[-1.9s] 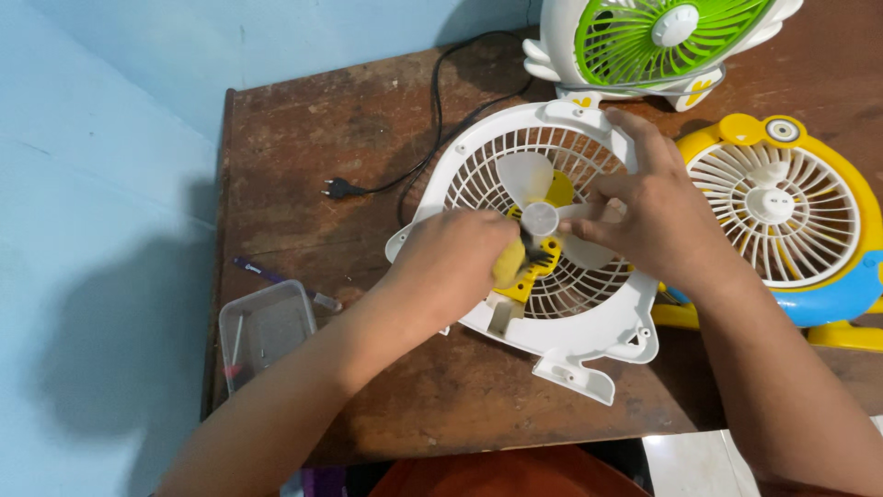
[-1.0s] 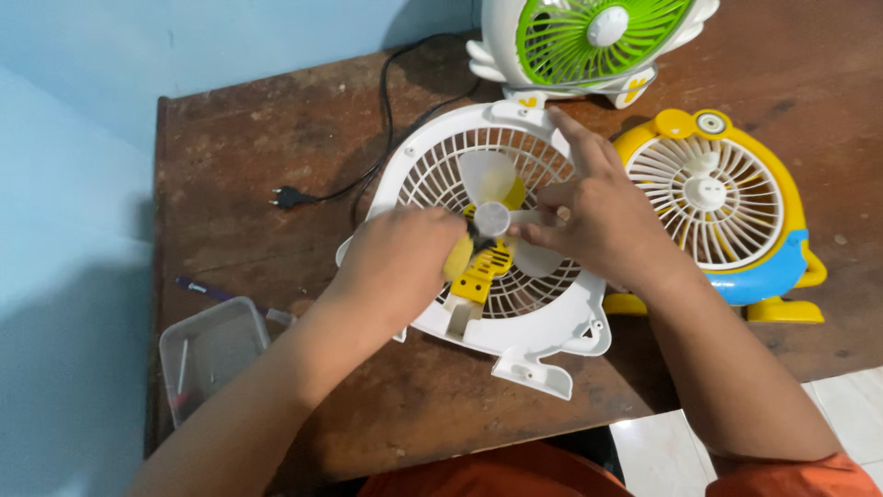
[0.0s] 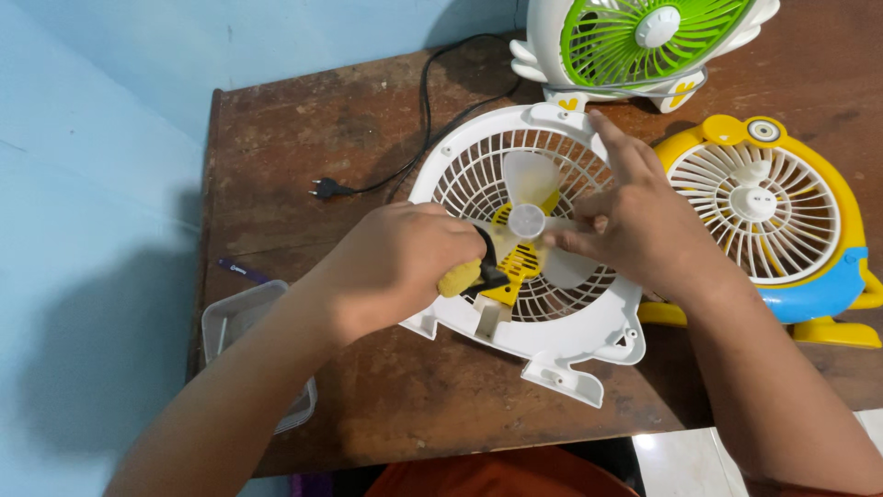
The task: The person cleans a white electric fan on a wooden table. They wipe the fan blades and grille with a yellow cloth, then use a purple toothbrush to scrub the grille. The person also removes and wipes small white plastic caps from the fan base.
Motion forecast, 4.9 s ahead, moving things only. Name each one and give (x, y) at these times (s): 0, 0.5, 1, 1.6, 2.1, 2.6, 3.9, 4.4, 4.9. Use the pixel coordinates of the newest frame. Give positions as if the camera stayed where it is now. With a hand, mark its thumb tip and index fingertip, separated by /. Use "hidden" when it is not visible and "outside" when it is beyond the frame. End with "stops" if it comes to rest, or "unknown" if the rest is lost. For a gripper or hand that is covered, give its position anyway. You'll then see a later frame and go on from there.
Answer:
white electric fan with yellow motor: (521, 235) (514, 242) (511, 244) (512, 242) (517, 243) (524, 248) (505, 253) stops
yellow cloth with black trim: (466, 273) (454, 255) (492, 278) (474, 293) (476, 296) (482, 229) (494, 118) (466, 152) (446, 169)
left hand: (440, 272)/(478, 256) (427, 266)/(464, 224) (476, 302)/(495, 253) (444, 297)/(479, 282) (448, 294)/(478, 286) (489, 248)/(490, 218) (486, 129)/(504, 93) (446, 167)/(470, 137) (423, 161)/(452, 147)
right hand: (555, 249)/(585, 232) (580, 257)/(549, 184) (551, 234)/(537, 198) (547, 229)/(553, 215) (549, 227)/(554, 213) (552, 230)/(550, 208) (522, 151)/(516, 132) stops

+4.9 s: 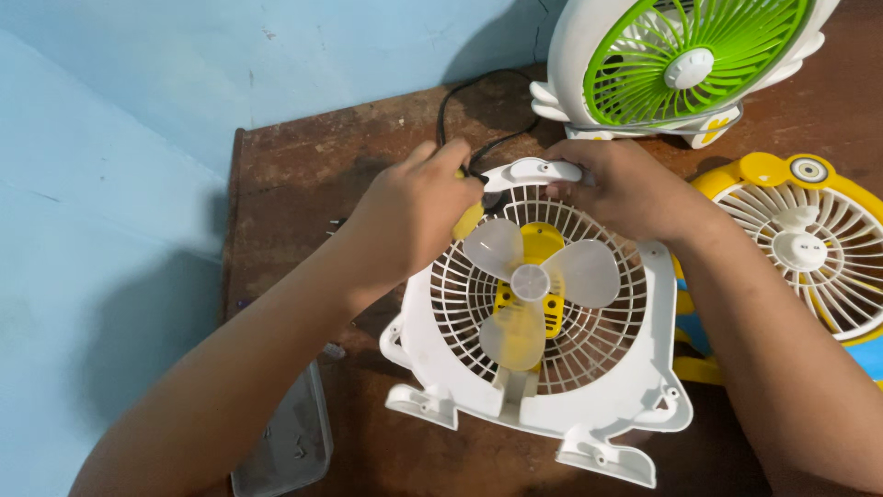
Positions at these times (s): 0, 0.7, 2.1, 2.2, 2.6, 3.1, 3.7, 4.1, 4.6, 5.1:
white electric fan with yellow motor: (535, 301) (525, 297) (526, 305) (523, 304) (530, 301) (528, 296) (526, 291) (535, 287) (531, 286) (514, 298)
yellow cloth with black trim: (470, 214) (463, 236) (424, 257) (429, 255) (406, 296) (408, 316) (390, 324) (369, 297) (359, 347) (363, 351)
left hand: (446, 206)/(476, 191) (437, 227)/(446, 225) (396, 257)/(417, 239) (401, 248)/(420, 236) (387, 288)/(401, 276) (386, 315)/(393, 305) (380, 314)/(402, 319) (374, 298)/(394, 284) (348, 347)/(376, 329) (387, 361)/(372, 331)
right hand: (545, 194)/(545, 167) (550, 198)/(549, 161) (544, 219)/(482, 190) (546, 223)/(484, 189) (557, 221)/(488, 181) (555, 219)/(488, 186) (557, 218)/(491, 183) (557, 214)/(493, 181) (551, 211)/(477, 183) (533, 226)/(493, 189)

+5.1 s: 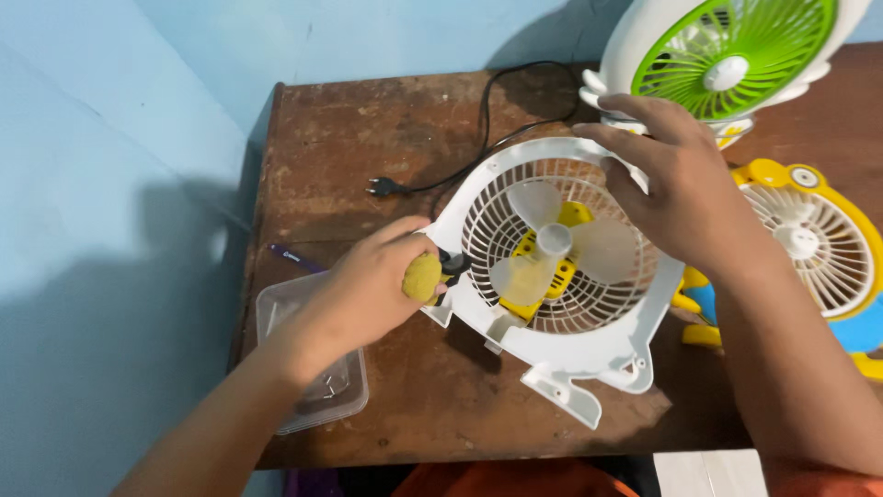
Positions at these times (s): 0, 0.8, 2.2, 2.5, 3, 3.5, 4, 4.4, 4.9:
white electric fan with yellow motor: (555, 254) (569, 225) (569, 225) (569, 225) (569, 225) (576, 218) (615, 158) (610, 148) (608, 150)
yellow cloth with black trim: (426, 275) (449, 325) (393, 204) (388, 204) (405, 219) (364, 182) stops
left hand: (447, 288)/(434, 258) (470, 337)/(439, 300) (386, 182)/(383, 175) (388, 195)/(373, 178) (435, 197)/(410, 139) (491, 186)/(486, 188) (502, 168)/(496, 151) (500, 166)/(481, 156) (502, 171)/(479, 159)
right hand: (609, 171)/(584, 129) (613, 389)/(652, 302) (564, 324)/(551, 283) (548, 323)/(537, 280) (614, 298)/(609, 250) (678, 257)/(674, 234) (720, 206)/(736, 169) (714, 193)/(732, 161) (711, 190)/(743, 153)

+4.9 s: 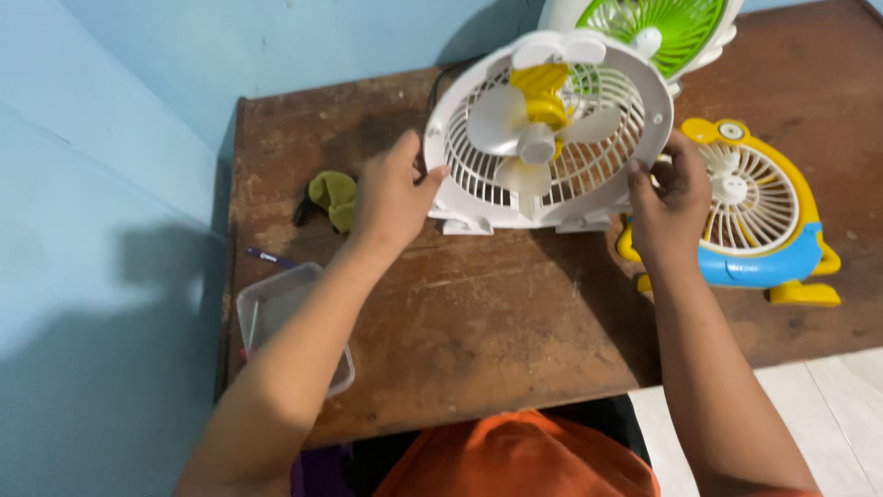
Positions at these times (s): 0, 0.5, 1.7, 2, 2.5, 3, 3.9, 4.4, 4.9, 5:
white electric fan with yellow motor: (541, 138) (535, 138) (511, 111) stops
yellow cloth with black trim: (330, 197) (330, 197) (330, 197) (367, 211) (472, 260) (649, 187) (653, 189) (547, 206) (506, 239) (510, 241)
small white plastic cap: (726, 163) (726, 163) (726, 163) (726, 163) (726, 163) (726, 163) (730, 164) (561, 202) (542, 234) (546, 240)
left hand: (449, 166)/(428, 157) (441, 163)/(424, 151) (390, 181)/(366, 160) (382, 249)/(360, 192) (467, 299)/(445, 265) (653, 195)/(652, 175) (667, 186)/(645, 164) (568, 213)/(559, 176) (512, 253)/(507, 221) (512, 255)/(513, 219)
right hand: (633, 162)/(652, 127) (622, 170)/(640, 132) (619, 171)/(620, 144) (519, 235)/(505, 214) (545, 254)/(536, 235) (725, 211)/(720, 202) (755, 160)/(775, 143) (595, 202)/(590, 180) (539, 236)/(529, 225) (541, 237)/(531, 230)

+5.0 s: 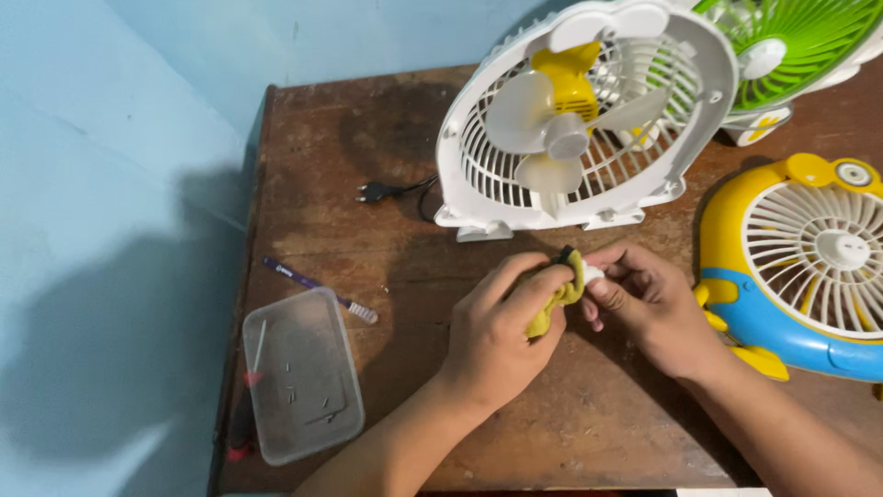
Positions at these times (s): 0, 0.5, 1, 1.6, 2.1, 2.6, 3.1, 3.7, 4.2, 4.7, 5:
yellow cloth with black trim: (557, 293) (544, 327) (576, 311) (557, 322) (560, 319) (576, 307) (573, 315) (560, 303) (567, 322) (559, 313) (580, 319)
small white plastic cap: (590, 273) (592, 278) (612, 266) (608, 267) (604, 259) (609, 245) (600, 236) (584, 231) (587, 222) stops
left hand: (558, 308)/(565, 269) (567, 310)/(575, 282) (571, 327)/(592, 282) (581, 325)/(581, 276) (584, 321)/(578, 272) (571, 328)/(584, 283) (587, 324)/(583, 272) (576, 313)/(576, 259) (579, 319)/(582, 273) (582, 315)/(586, 264) (593, 320)/(590, 264)
right hand: (592, 283)/(580, 271) (595, 280)/(593, 269) (612, 274)/(598, 270) (605, 283)/(604, 267) (598, 284)/(602, 263) (609, 265)/(604, 256) (601, 276)/(607, 257) (595, 269)/(594, 251) (595, 261)/(586, 242) (612, 259)/(591, 268) (612, 247)/(591, 267)

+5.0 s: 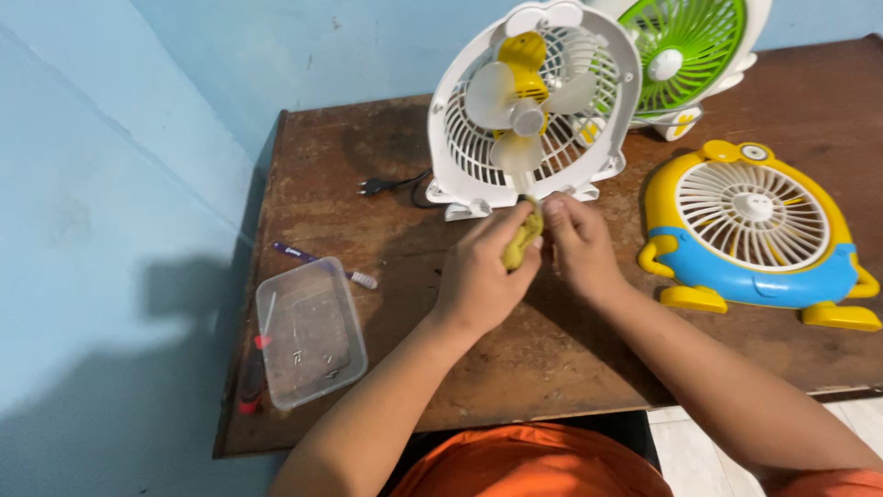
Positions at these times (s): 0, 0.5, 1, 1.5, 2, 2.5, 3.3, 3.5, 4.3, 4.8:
yellow cloth with black trim: (523, 236) (520, 241) (523, 232) (512, 246) (515, 249) (499, 215) (513, 221) (500, 228) (509, 220) (498, 224)
small white plastic cap: (543, 204) (549, 198) (552, 195) (549, 198) (548, 196) (564, 196) (542, 213) (523, 217) stops
left hand: (535, 244)/(529, 200) (539, 242)/(533, 218) (537, 242)/(530, 203) (528, 231)/(531, 202) (530, 235)/(535, 204) (487, 211)/(489, 175) (521, 233)/(511, 203) (507, 218)/(501, 211) (520, 225)/(505, 198) (510, 209)/(498, 219)
right hand: (552, 202)/(539, 224) (552, 199)/(547, 213) (556, 198)/(539, 203) (550, 205)/(541, 199) (546, 200)/(538, 205) (560, 189)/(558, 204) (533, 215)/(543, 192) (525, 225)/(536, 204) (531, 212)/(518, 231) (523, 222)/(526, 219)

